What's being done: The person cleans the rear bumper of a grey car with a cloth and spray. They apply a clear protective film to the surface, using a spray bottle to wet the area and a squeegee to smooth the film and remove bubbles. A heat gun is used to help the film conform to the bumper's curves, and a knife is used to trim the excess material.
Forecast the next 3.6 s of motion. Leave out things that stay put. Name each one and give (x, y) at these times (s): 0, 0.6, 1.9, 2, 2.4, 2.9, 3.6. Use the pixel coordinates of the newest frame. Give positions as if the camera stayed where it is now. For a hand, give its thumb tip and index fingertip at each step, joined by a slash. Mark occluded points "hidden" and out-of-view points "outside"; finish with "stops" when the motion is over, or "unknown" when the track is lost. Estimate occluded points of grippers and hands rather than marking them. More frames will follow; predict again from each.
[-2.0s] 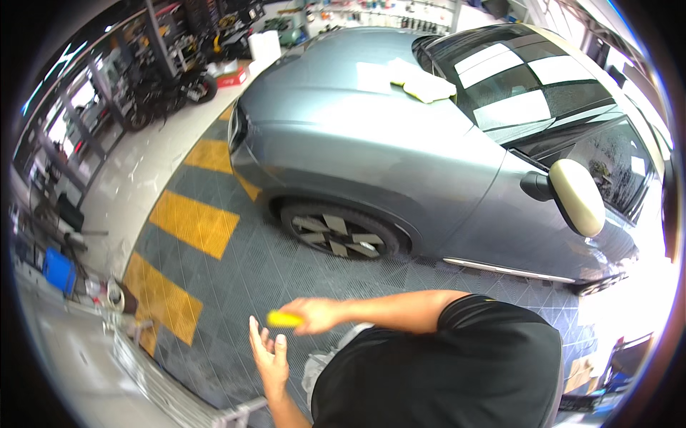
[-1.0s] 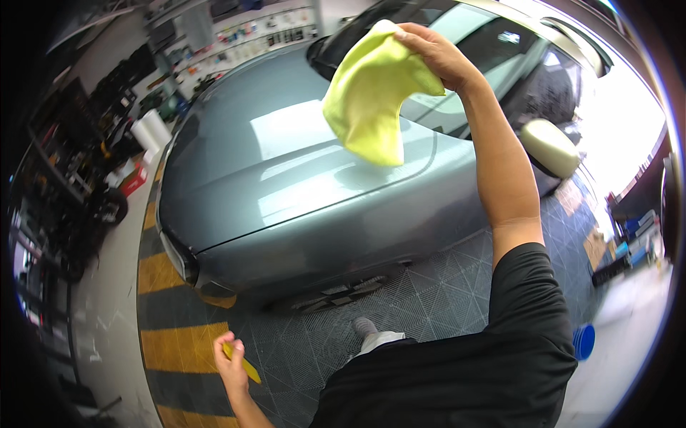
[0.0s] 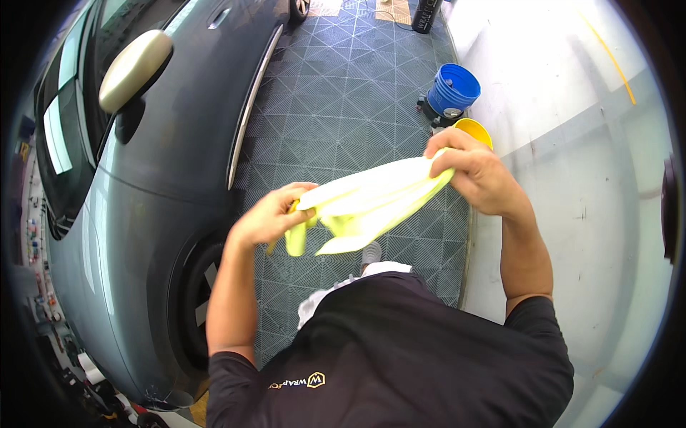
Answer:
yellow squeegee: (281, 232) (318, 44) outside outside outside outside outside
yellow-green microfiber cloth: (370, 203) (346, 56) outside outside outside outside outside
left hand: (311, 214)/(320, 198) (330, 29)/(349, 32) outside outside outside outside outside
right hand: (448, 175)/(437, 174) (353, 70)/(350, 63) outside outside outside outside outside

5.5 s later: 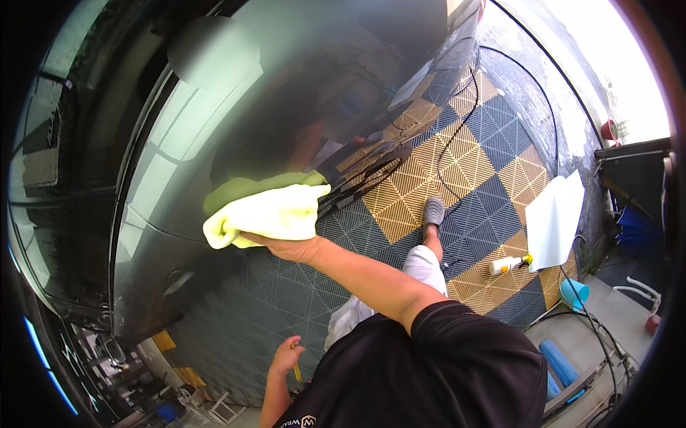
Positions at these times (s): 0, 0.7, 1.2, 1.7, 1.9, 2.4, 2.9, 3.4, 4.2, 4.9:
yellow squeegee: (296, 363) (314, 332) (286, 356) (308, 338) (294, 327) (266, 301) (354, 290) outside (489, 293) (489, 293)
yellow-green microfiber cloth: (268, 214) (265, 85) (318, 183) (468, 5) (457, 76) (285, 251) (478, 389) (457, 416) hidden hidden
white spray bottle with yellow trigger: (508, 263) (508, 263) (508, 263) (508, 263) (508, 263) (508, 263) (508, 263) (508, 263) (508, 263) (513, 248)
left hand: (302, 348)/(298, 338) (321, 316)/(319, 305) (296, 342)/(293, 331) (317, 323)/(317, 314) (318, 334)/(319, 323) (279, 300)/(284, 293) (383, 313)/(393, 297) outside (380, 368)/(372, 361) (286, 320)/(278, 314)
right hand: (250, 238)/(239, 217) (252, 139)/(232, 110) (305, 183)/(337, 154) outside (457, 57)/(468, 58) (285, 255)/(289, 228) (465, 402)/(475, 404) (467, 389)/(470, 389) (505, 261)/(510, 268) (514, 246)/(521, 237)

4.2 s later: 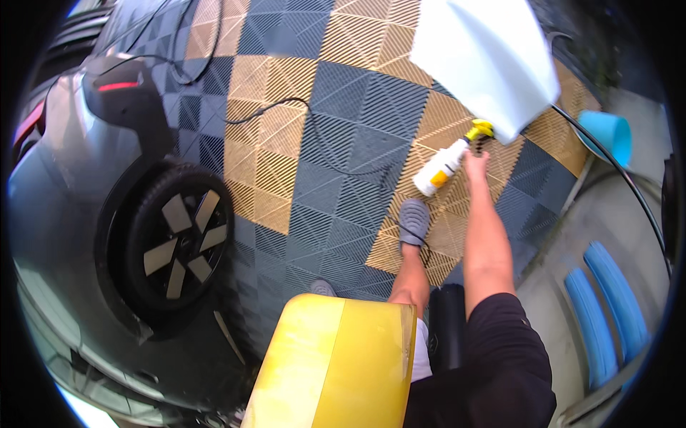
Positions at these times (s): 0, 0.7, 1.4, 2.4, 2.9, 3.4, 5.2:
white spray bottle with yellow trigger: (446, 164) (326, 203) hidden hidden hidden hidden (23, 215)
clear protective film: (70, 219) (70, 219) (93, 242) (92, 246) (93, 244) (94, 226) (78, 215)
left hand: (282, 390)/(278, 382) (194, 366)/(190, 363) (90, 334)/(85, 333) (103, 346)/(101, 347) (78, 325)/(75, 325) (58, 298)/(57, 297) (35, 272)/(32, 272)
right hand: (463, 150)/(485, 152) (315, 204)/(323, 171) unknown

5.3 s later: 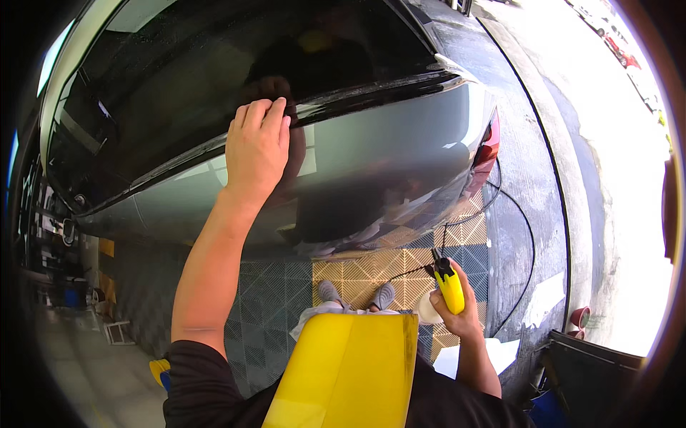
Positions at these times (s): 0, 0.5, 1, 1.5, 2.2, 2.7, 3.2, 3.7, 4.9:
white spray bottle with yellow trigger: (442, 295) (488, 322) (473, 299) (481, 282) (474, 287) stops
clear protective film: (338, 171) (369, 168) (249, 174) (263, 192) (368, 175) (323, 184) (264, 206) (290, 191) (241, 209)
left hand: (286, 119)/(283, 100) (293, 98)/(285, 93) (178, 85)/(172, 82) (186, 129)/(182, 128) (244, 171)/(245, 164) (206, 172)/(203, 152) (231, 156)/(230, 139) (228, 152)/(224, 149) (155, 207)/(153, 200)
right hand: (431, 299)/(449, 262) (489, 315)/(500, 312) (467, 307)/(475, 302) (473, 277)/(483, 277) (486, 128)/(488, 122) (401, 111)/(387, 77) (291, 124)/(279, 114) (284, 128)/(277, 119) (316, 157)/(303, 150)

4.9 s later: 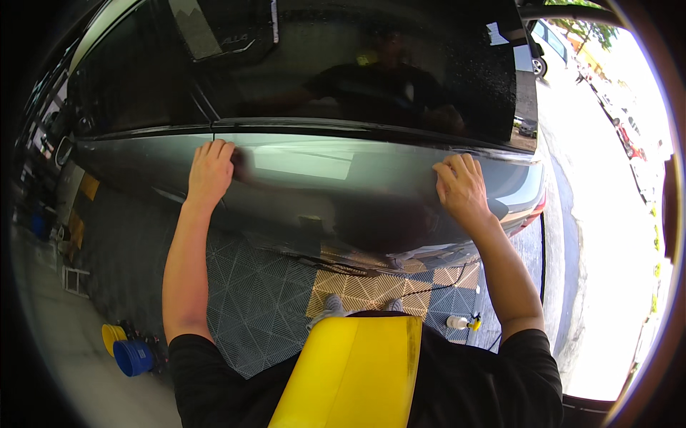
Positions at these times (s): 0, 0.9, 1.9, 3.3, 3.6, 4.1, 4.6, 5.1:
white spray bottle with yellow trigger: (462, 322) (462, 322) (462, 322) (480, 313) (571, 261) (504, 245) (523, 225) (521, 231)
clear protective film: (359, 198) (363, 204) (366, 202) (374, 188) (428, 219) (407, 221) (416, 213) (410, 218)
left hand: (222, 161)/(225, 152) (208, 190)/(208, 188) (229, 225)/(230, 220) (318, 187)/(309, 177) (377, 200)/(375, 191) (374, 195)/(349, 175) (456, 199)/(440, 170) (380, 193)/(359, 170)
right hand: (443, 177)/(439, 169) (449, 184)/(448, 180) (447, 215)/(443, 201) (482, 316)/(485, 314) (574, 257)/(574, 242) (483, 217)/(466, 192) (502, 190)/(484, 172) (497, 188)/(480, 173)

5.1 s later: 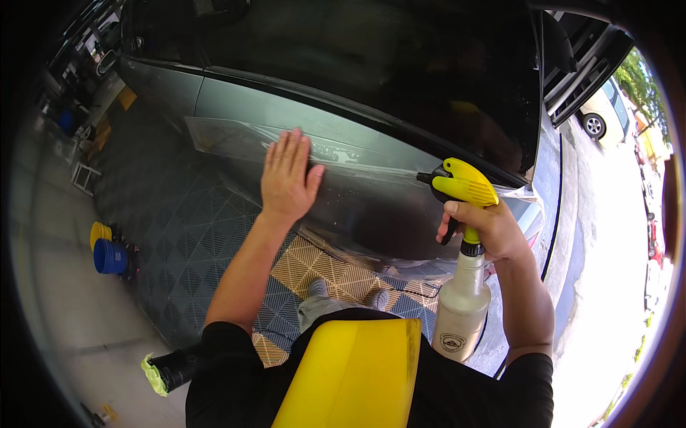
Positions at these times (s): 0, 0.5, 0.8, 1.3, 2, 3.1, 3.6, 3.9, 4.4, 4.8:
white spray bottle with yellow trigger: (466, 270) (393, 254) (324, 236) (291, 243) (427, 290) (465, 314) (436, 339) (427, 341) (416, 327) hidden
clear protective film: (348, 203) (321, 195) (306, 190) (283, 187) (338, 200) (375, 207) (392, 209) (384, 191) (285, 152) (380, 202)
left hand: (323, 167)/(308, 138) (280, 160)/(265, 138) (250, 152)/(236, 132) (243, 126)/(228, 103) (373, 185)/(378, 168) (309, 152)/(315, 141) (400, 179)/(407, 175) (349, 143)/(354, 133) (253, 110)/(250, 105) (326, 150)/(328, 147)
right hand: (445, 201)/(437, 178) (367, 183)/(365, 167) (304, 168)/(308, 156) (307, 174)/(316, 153) (421, 222)/(423, 205) (463, 284)/(466, 249) (450, 330)/(466, 305) (443, 330)/(447, 330) (413, 327)/(417, 330) (430, 271)/(445, 263)

